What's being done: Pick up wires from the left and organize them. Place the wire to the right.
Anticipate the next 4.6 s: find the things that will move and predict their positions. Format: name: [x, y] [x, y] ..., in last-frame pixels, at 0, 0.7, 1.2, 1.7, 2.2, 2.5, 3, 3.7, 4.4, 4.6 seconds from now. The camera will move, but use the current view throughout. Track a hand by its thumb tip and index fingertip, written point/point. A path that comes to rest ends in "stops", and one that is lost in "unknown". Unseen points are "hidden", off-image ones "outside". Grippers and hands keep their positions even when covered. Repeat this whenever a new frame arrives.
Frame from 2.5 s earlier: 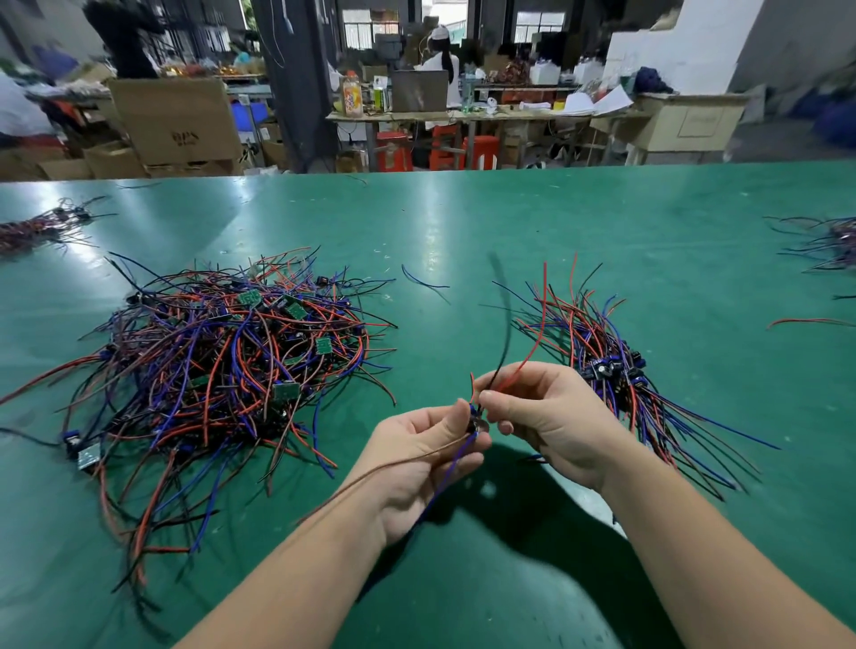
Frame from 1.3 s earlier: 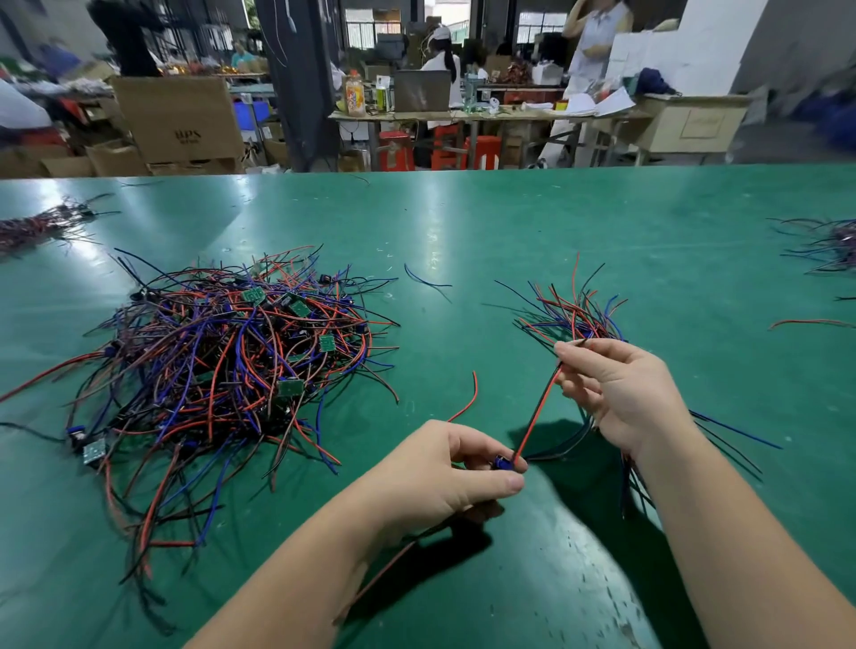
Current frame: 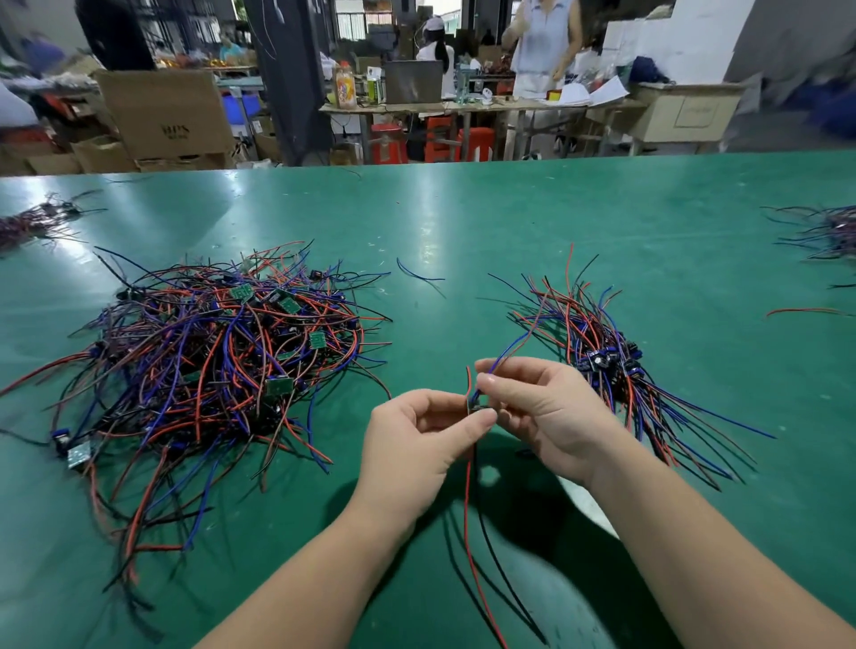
small circuit board with red, black and blue wires: [475, 404] [505, 464] [475, 450] [546, 341] [587, 360] hidden hidden hidden hidden hidden
small circuit board with red, black and blue wires: [317, 340] [317, 340] [317, 340] [317, 340] [316, 334] [475, 345] [532, 366] [473, 410] [505, 456] [507, 459]
left hand: [497, 418]/[478, 407] [513, 469]/[510, 471] [490, 448]/[479, 441] [399, 361]/[401, 365] [314, 354]/[330, 345] [449, 389]/[464, 370] [501, 446]/[516, 441] [480, 409]/[495, 431] [509, 444]/[538, 467] [510, 448]/[541, 467]
right hand: [476, 386]/[472, 373] [531, 354]/[531, 351] [552, 340]/[536, 335] [537, 352]/[530, 326] [569, 357]/[561, 348] [501, 340]/[470, 357] [530, 339]/[507, 326] [470, 396]/[476, 398] [546, 329]/[559, 331] [574, 305]/[573, 323]

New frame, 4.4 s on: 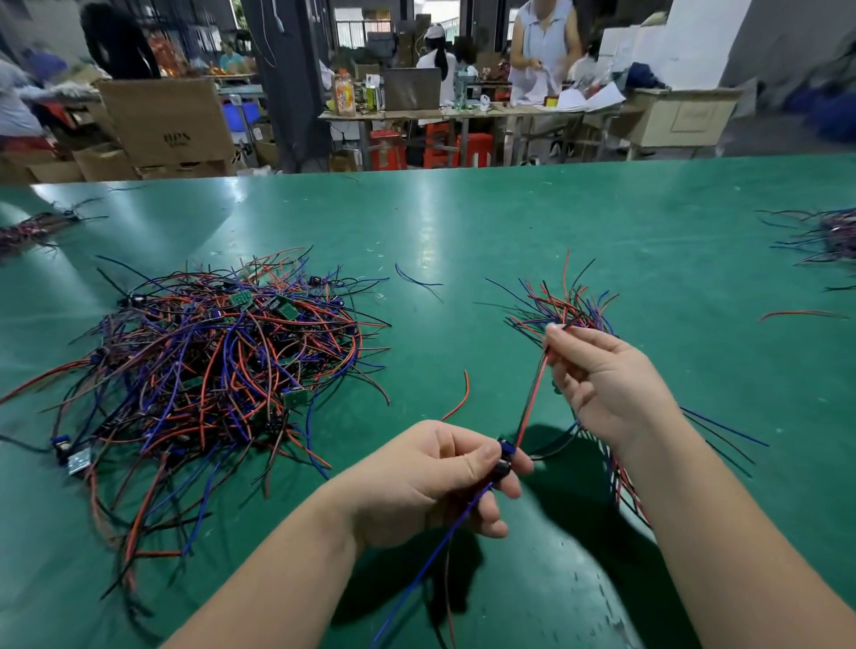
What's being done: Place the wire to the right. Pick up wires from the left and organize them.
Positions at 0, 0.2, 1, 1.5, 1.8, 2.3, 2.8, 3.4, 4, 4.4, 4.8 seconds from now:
small circuit board with red, black and blue wires: [502, 459] [503, 462] [463, 370] [509, 419] [480, 446] [475, 449] [517, 356] [598, 355] hidden hidden hidden
small circuit board with red, black and blue wires: hidden hidden hidden hidden hidden hidden hidden hidden [461, 407] [480, 388] [474, 405]
left hand: [505, 447]/[534, 469] [506, 451]/[536, 470] [458, 411]/[468, 364] [434, 355]/[481, 421] [497, 440]/[497, 454] [497, 433]/[492, 446] [419, 367]/[418, 393] [331, 357]/[322, 331] [482, 415]/[461, 379] [488, 402]/[486, 409] [492, 417]/[495, 429]
right hand: [542, 333]/[555, 335] [569, 310]/[568, 327] [487, 363]/[462, 398] [497, 398]/[488, 399] [474, 409]/[476, 410] [607, 297]/[593, 297] [507, 365]/[509, 344] [586, 347]/[578, 342] [477, 408]/[459, 373] [500, 377]/[497, 349] [480, 390]/[471, 382]

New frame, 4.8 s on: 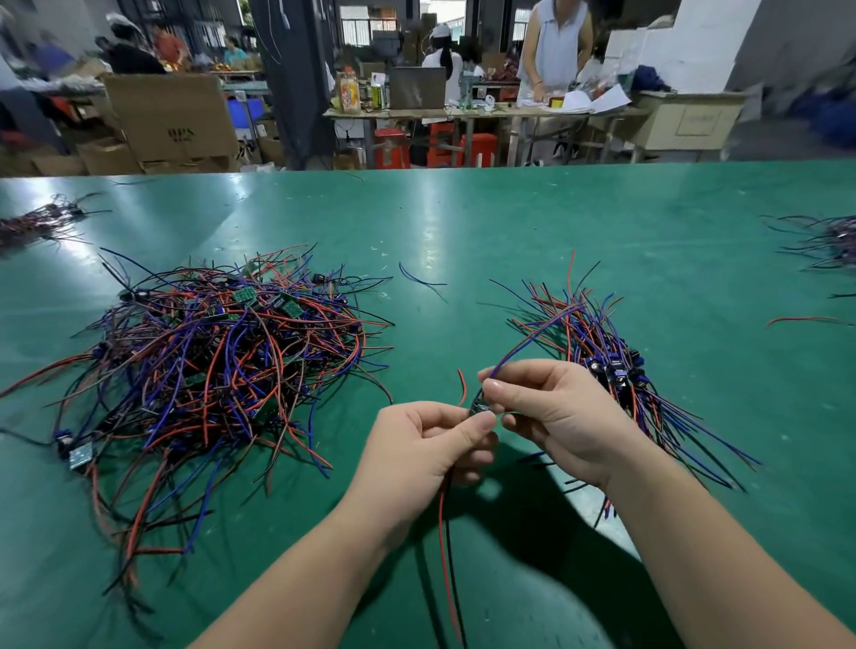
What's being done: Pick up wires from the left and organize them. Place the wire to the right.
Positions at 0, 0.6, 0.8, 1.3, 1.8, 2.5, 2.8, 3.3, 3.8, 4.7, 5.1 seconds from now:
small circuit board with red, black and blue wires: [480, 407] [512, 460] [509, 477] [419, 357] [497, 423] [472, 452] [460, 418] [588, 370] hidden hidden hidden
small circuit board with red, black and blue wires: hidden hidden hidden hidden hidden hidden hidden hidden hidden [339, 320] [454, 381]
left hand: [498, 420]/[501, 431] [532, 482]/[531, 472] [528, 494]/[536, 471] [436, 378]/[405, 375] [493, 410]/[487, 412] [480, 438]/[481, 440] [462, 404]/[459, 411] [353, 396]/[348, 378] [369, 394]/[365, 371] [334, 332]/[325, 300] [496, 484]/[532, 438]
right hand: [487, 392]/[477, 384] [536, 352]/[545, 351] [551, 337]/[558, 347] [496, 394]/[481, 386] [488, 394]/[483, 397] [680, 317]/[673, 309] [433, 438]/[453, 407] [577, 369]/[576, 364] [506, 385]/[498, 386] [547, 394]/[548, 403] [502, 357]/[471, 367]

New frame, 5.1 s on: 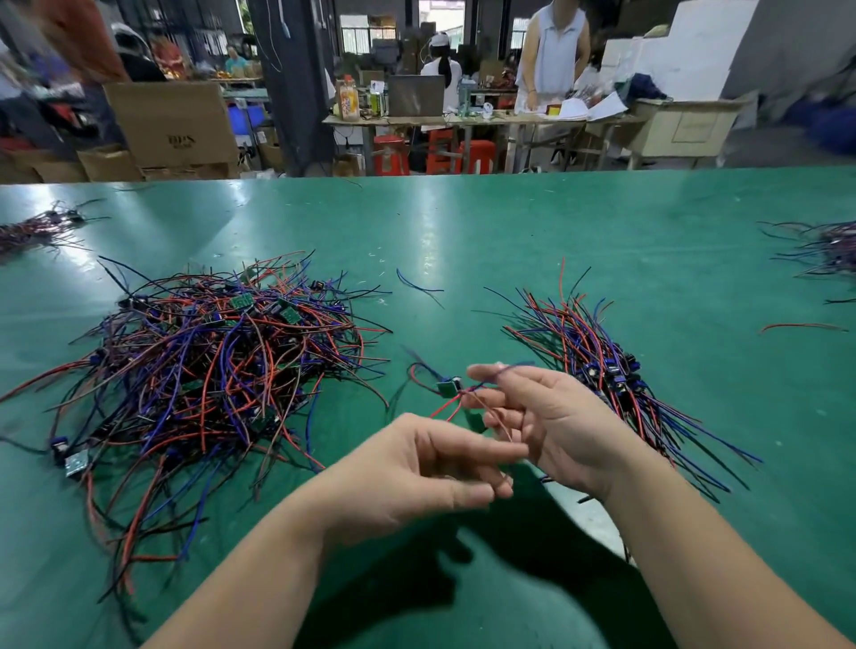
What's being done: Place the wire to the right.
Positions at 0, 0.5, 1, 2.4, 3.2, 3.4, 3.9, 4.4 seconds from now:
small circuit board with red, black and blue wires: [448, 388] [481, 340] [488, 337] [467, 416] [507, 482] [498, 509] [451, 398] [500, 415]
small circuit board with red, black and blue wires: hidden [470, 420] [444, 414] [335, 422] stops
left hand: [490, 492]/[526, 446] [440, 462]/[469, 452] [415, 453]/[464, 403] [460, 416]/[488, 417] [527, 491]/[513, 504] [514, 516]/[516, 507] [466, 423]/[447, 401] [468, 444]/[485, 402]
right hand: [496, 364]/[466, 375] [496, 397]/[488, 368] [520, 403]/[490, 353] [473, 402]/[459, 395] [548, 349]/[554, 350] [555, 344]/[567, 348] [482, 425]/[469, 404] [499, 382]/[483, 386]

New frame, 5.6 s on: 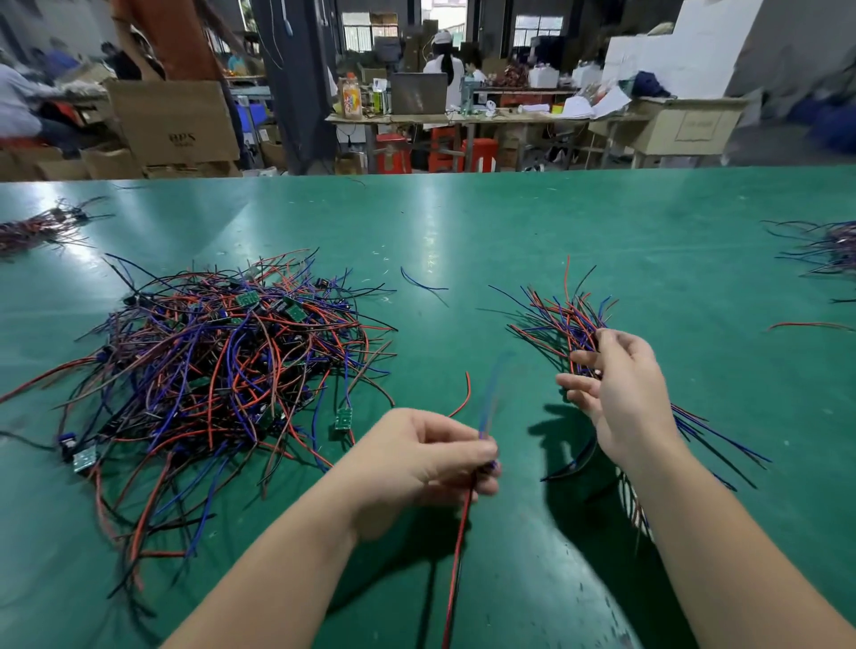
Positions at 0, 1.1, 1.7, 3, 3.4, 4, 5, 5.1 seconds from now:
small circuit board with red, black and blue wires: [342, 420] [356, 407] [479, 414] [415, 364] [495, 397] [483, 428] [491, 517] [486, 520]
left hand: [502, 457]/[500, 461] [386, 405]/[381, 363] [471, 413]/[454, 380] [443, 382]/[404, 367] [478, 423]/[472, 402] [491, 421]/[486, 422] [514, 501]/[506, 502] [511, 503]/[504, 503]
right hand: [601, 333]/[592, 336] [543, 376]/[529, 361] [482, 397]/[474, 395] [464, 428]/[448, 407] [500, 378]/[488, 367] [474, 406]/[463, 392] [525, 368]/[520, 361] [525, 362]/[523, 357]

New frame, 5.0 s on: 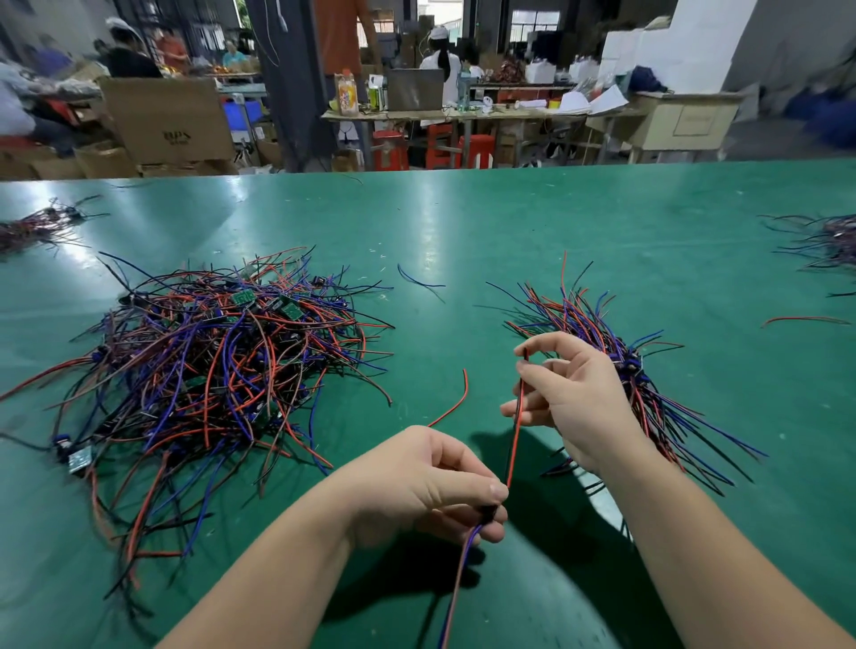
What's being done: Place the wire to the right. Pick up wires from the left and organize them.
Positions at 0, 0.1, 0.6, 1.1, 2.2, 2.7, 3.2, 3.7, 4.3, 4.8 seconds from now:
small circuit board with red, black and blue wires: [487, 513] [482, 515] [465, 525] [423, 393] [578, 368] hidden hidden hidden hidden hidden
small circuit board with red, black and blue wires: hidden hidden hidden hidden hidden hidden [541, 327] [483, 358] [397, 329] [410, 345]
left hand: [511, 496]/[502, 497] [507, 498]/[500, 499] [492, 509]/[480, 500] [426, 371]/[421, 380] [328, 374]/[331, 337] [370, 357]/[359, 317] [490, 456]/[506, 432] [450, 374]/[447, 356] [395, 347]/[426, 332] [413, 356]/[435, 351]
right hand: [521, 364]/[516, 357] [522, 358]/[519, 352] [590, 315]/[575, 327] [474, 377]/[476, 350] [559, 368]/[556, 346] [517, 367]/[511, 364] [546, 325]/[507, 341] [470, 387]/[460, 389] [480, 366]/[486, 334] [396, 467]/[443, 327]

